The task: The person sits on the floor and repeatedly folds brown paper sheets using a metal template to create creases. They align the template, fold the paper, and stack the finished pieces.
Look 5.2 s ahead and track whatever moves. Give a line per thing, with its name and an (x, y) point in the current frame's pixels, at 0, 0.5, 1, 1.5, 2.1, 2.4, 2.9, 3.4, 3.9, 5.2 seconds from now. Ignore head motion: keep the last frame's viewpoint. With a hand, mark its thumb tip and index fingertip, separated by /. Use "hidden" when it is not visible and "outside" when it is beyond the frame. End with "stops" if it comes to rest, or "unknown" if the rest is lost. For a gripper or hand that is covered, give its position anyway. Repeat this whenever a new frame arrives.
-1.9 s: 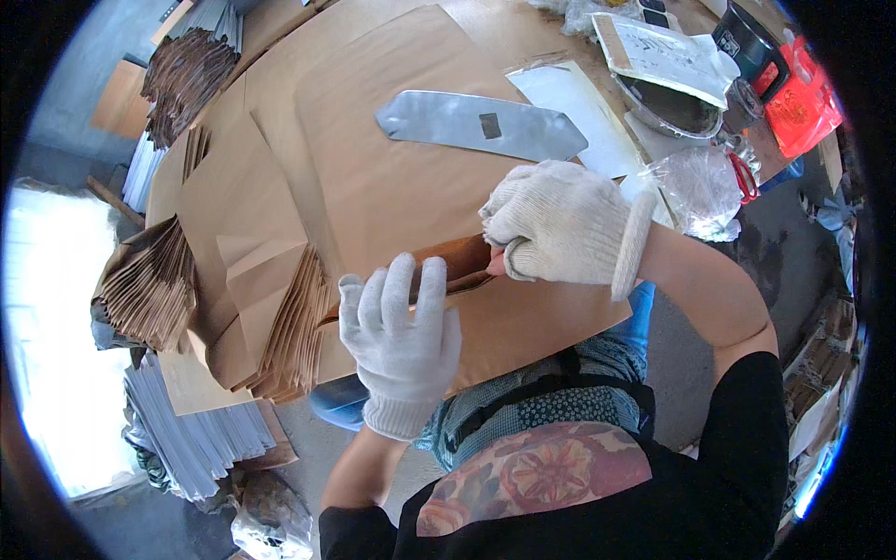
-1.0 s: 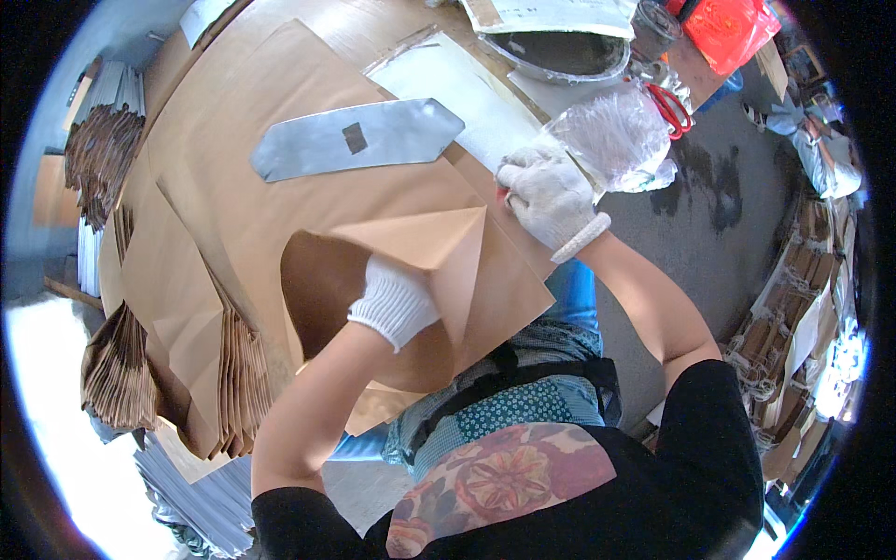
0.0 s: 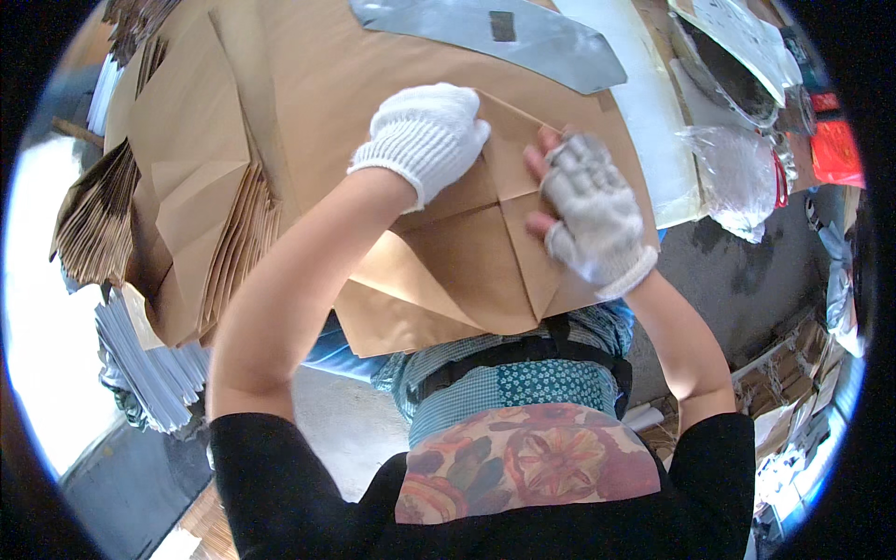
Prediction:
metal template plate: (497, 31) (497, 31) (497, 31) (487, 23) (489, 210) (471, 215) (472, 214) (472, 184) (571, 184) (471, 208)
brown paper bag: (448, 182) (427, 184) (433, 164) (426, 125) (408, 150) (408, 150) (442, 162) (447, 167) (442, 159) (423, 136)
left hand: (481, 118)/(453, 116) (361, 212)/(348, 166) (434, 196)/(394, 138) (439, 208)/(397, 149) (381, 280)/(359, 240) (373, 281)/(361, 265) (419, 296)/(421, 272) (424, 271)/(405, 225) (410, 212)/(419, 186) (326, 262)/(317, 235)
right hand: (536, 241)/(527, 181) (483, 156)/(468, 95) (513, 343)/(482, 329) (573, 61)/(589, 42) (643, 157)/(642, 141) (610, 169)/(616, 151) (594, 168)/(577, 141) (582, 228)/(570, 174) (578, 215)/(548, 130) (596, 159)/(581, 120)

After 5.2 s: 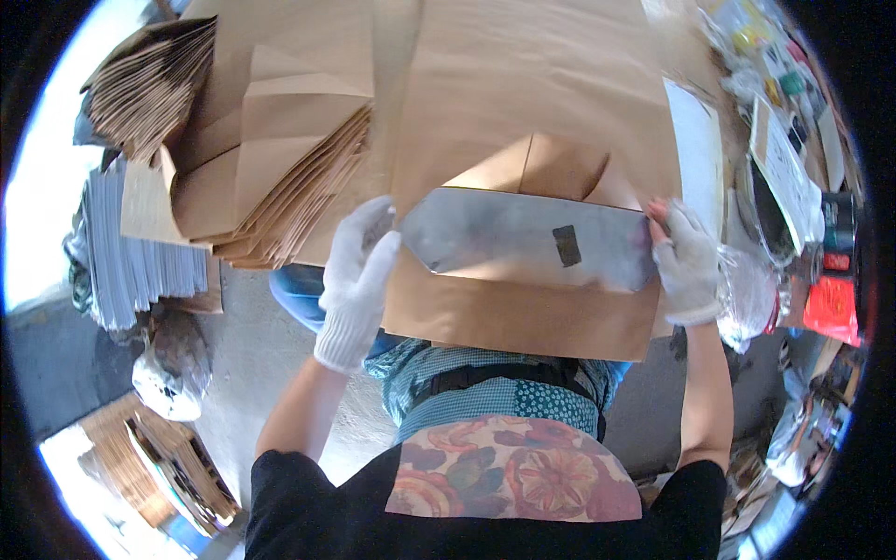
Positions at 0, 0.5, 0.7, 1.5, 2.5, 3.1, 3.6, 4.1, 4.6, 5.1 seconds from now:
metal template plate: (532, 239) (602, 157) (616, 106) (580, 115) stops
brown paper bag: (532, 161) (445, 126) (287, 79) (294, 70) stops
brown paper bag: hidden hidden (537, 172) (536, 164) (534, 169) (527, 151) (542, 157) (537, 183) (542, 198) (527, 213)
left hand: (393, 232)/(389, 203) (303, 117)/(305, 135) (145, 105)/(163, 113) (342, 260)/(359, 235) (490, 193)/(485, 166) (487, 166)/(489, 145) (524, 246)/(569, 214) (519, 344)/(511, 324) (580, 270)/(594, 237) (581, 183)/(548, 172)
right hand: (647, 239)/(648, 204) (704, 182)/(703, 169) (730, 160)/(732, 143) (659, 360)/(665, 333) (664, 208)/(673, 195) (658, 200)/(665, 178) (633, 248)/(645, 238) (650, 246)/(657, 222) (642, 281)/(651, 251) (595, 296)/(605, 262)

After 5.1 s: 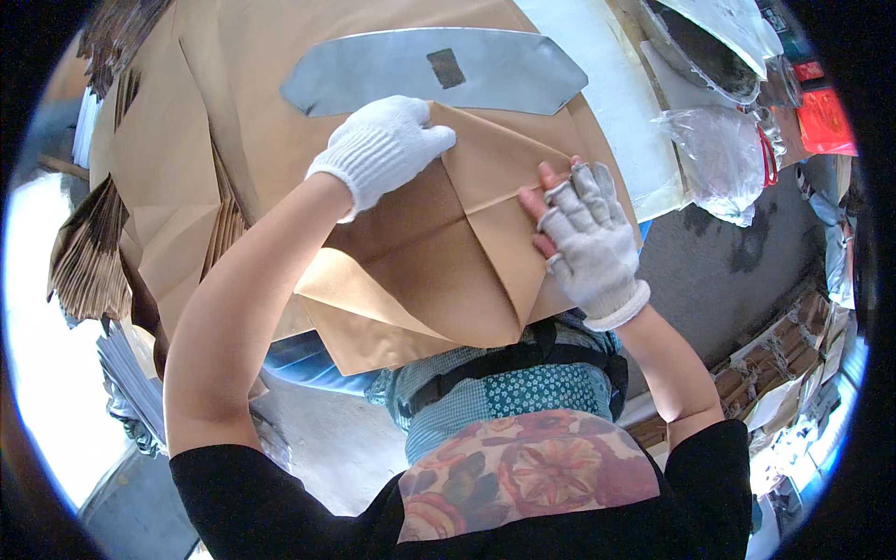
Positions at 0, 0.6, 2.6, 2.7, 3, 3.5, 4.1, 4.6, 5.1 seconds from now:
metal template plate: (437, 70) (437, 70) (462, 216) (461, 215) (445, 228) (443, 233) (454, 178) stops
brown paper bag: (420, 196) (402, 198) (362, 182) (362, 182) (362, 182) (398, 182) (414, 186) (407, 188) (421, 172)
left hand: (450, 138)/(420, 144) (269, 219)/(298, 160) (359, 301)/(344, 280) (357, 300)/(344, 282) (357, 311)/(342, 289) (396, 309)/(392, 298) (384, 230)/(338, 171) (390, 256)/(404, 228) (406, 235)/(380, 198)
right hand: (535, 243)/(524, 204) (500, 216)/(493, 137) (605, 152)/(596, 140) (601, 153)/(592, 140) (576, 157)/(573, 137) (582, 230)/(563, 191) (542, 200)/(497, 107) (547, 209)/(517, 166) (427, 212)/(405, 178)

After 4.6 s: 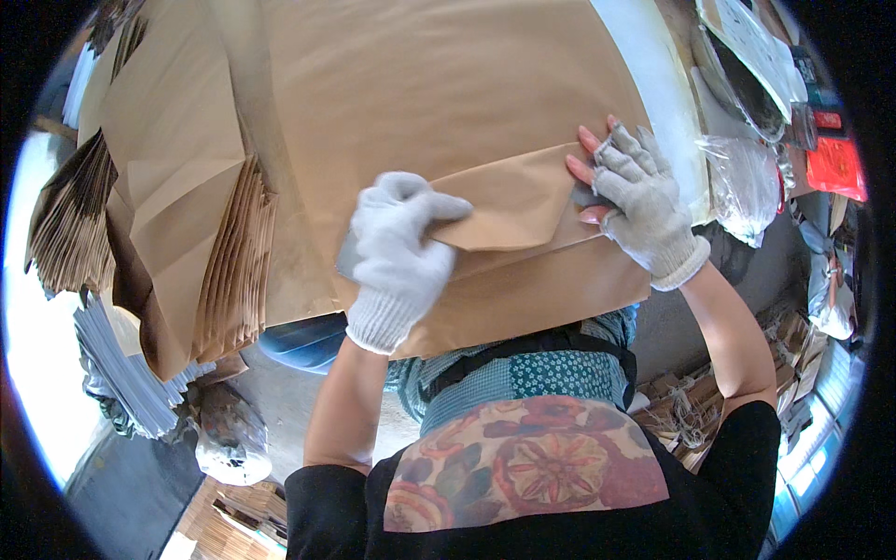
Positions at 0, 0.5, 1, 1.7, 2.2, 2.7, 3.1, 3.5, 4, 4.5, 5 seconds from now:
metal template plate: (469, 220) (469, 220) (469, 220) (523, 39) (486, 47) stops
brown paper bag: (462, 168) (479, 151) (447, 76) (256, 159) (159, 201) stops
brown paper bag: hidden hidden hidden hidden (436, 115) (450, 124) (461, 111) (464, 125) (446, 119) (444, 114) (446, 125)
left hand: (436, 238)/(458, 210) (455, 217)/(436, 174) (380, 238)/(359, 202) (102, 255)/(110, 248) (135, 302)/(136, 306) (341, 285)/(340, 261) (339, 198)/(336, 229) (409, 179)/(386, 157) (389, 163)/(375, 146) (413, 216)/(439, 161) (447, 302)/(453, 245)
right hand: (593, 209)/(574, 163) (486, 196)/(467, 157) (577, 154)/(564, 129) (679, 39)/(668, 35) (637, 252)/(625, 192) (699, 182)/(698, 177) (631, 98)/(633, 106) (630, 122)/(637, 112) (525, 114)/(520, 86) (611, 136)/(621, 127) (552, 230)/(562, 203)

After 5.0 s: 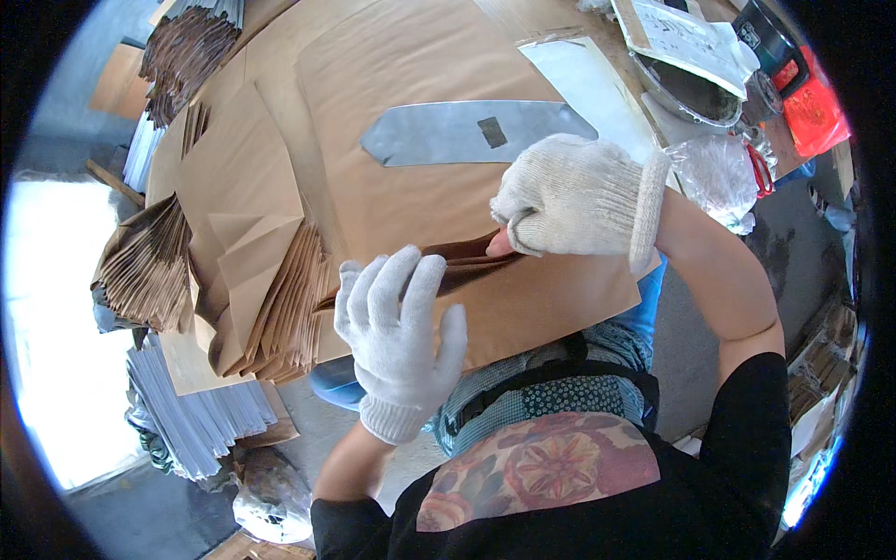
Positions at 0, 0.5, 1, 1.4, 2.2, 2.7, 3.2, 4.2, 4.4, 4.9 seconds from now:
metal template plate: (476, 133) (476, 133) (476, 133) (476, 133) (476, 133) (476, 133) (476, 133) (459, 107) (507, 90) (492, 253)
brown paper bag: (448, 196) (440, 214) (485, 211) (483, 213) (474, 229) (460, 229) (459, 214) (434, 178) (425, 181) (434, 211)
left hand: (445, 312)/(434, 260) (517, 360)/(494, 357) (547, 239)/(545, 214) (519, 213)/(525, 206) (442, 150)/(444, 146) (407, 268)/(385, 227) (458, 254)/(419, 206) (466, 268)/(420, 221) (447, 296)/(408, 254) (414, 324)/(401, 297)
right hand: (501, 243)/(517, 229) (501, 236)/(497, 216) (621, 201)/(616, 194) (585, 247)/(580, 209) (547, 256)/(544, 189) (482, 203)/(461, 156) (536, 358)/(513, 354) (538, 109)/(549, 74) (607, 92)/(612, 72) (608, 193)/(599, 177)

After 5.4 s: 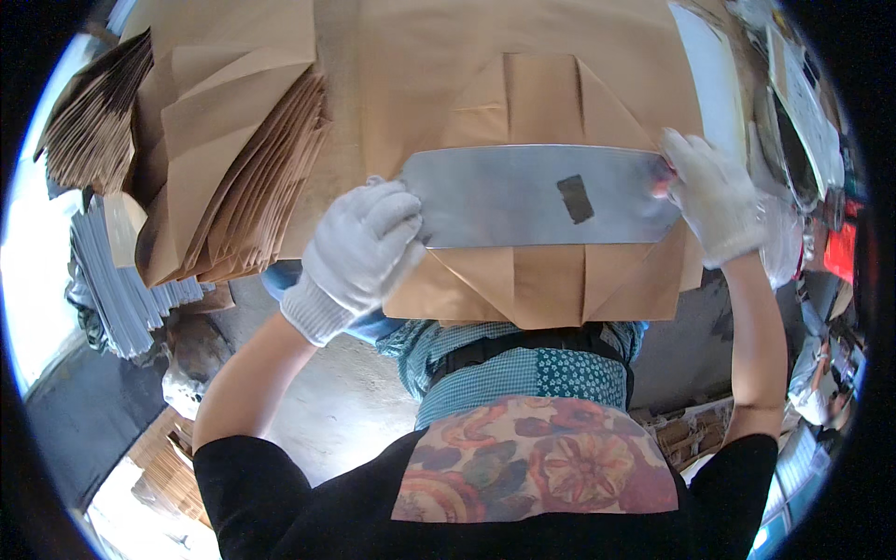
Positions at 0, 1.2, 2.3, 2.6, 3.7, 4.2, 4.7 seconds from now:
metal template plate: (540, 195) (608, 7) stops
brown paper bag: (529, 126) (551, 145) (547, 127) (541, 120) (191, 59) (190, 110) (190, 110)
brown paper bag: hidden hidden hidden hidden (496, 85) (496, 85) (526, 111)
left hand: (420, 251)/(422, 223) (479, 169)/(455, 93) (508, 183)/(501, 135) (514, 177)/(508, 130) (88, 168)/(108, 167) (127, 267)/(100, 256) (368, 225)/(389, 210)
right hand: (672, 181)/(679, 162) (630, 210)/(634, 124) (553, 165)/(541, 124) (562, 167)/(548, 125) (743, 108)/(746, 82) (679, 318)/(678, 284) (710, 244)/(708, 248)

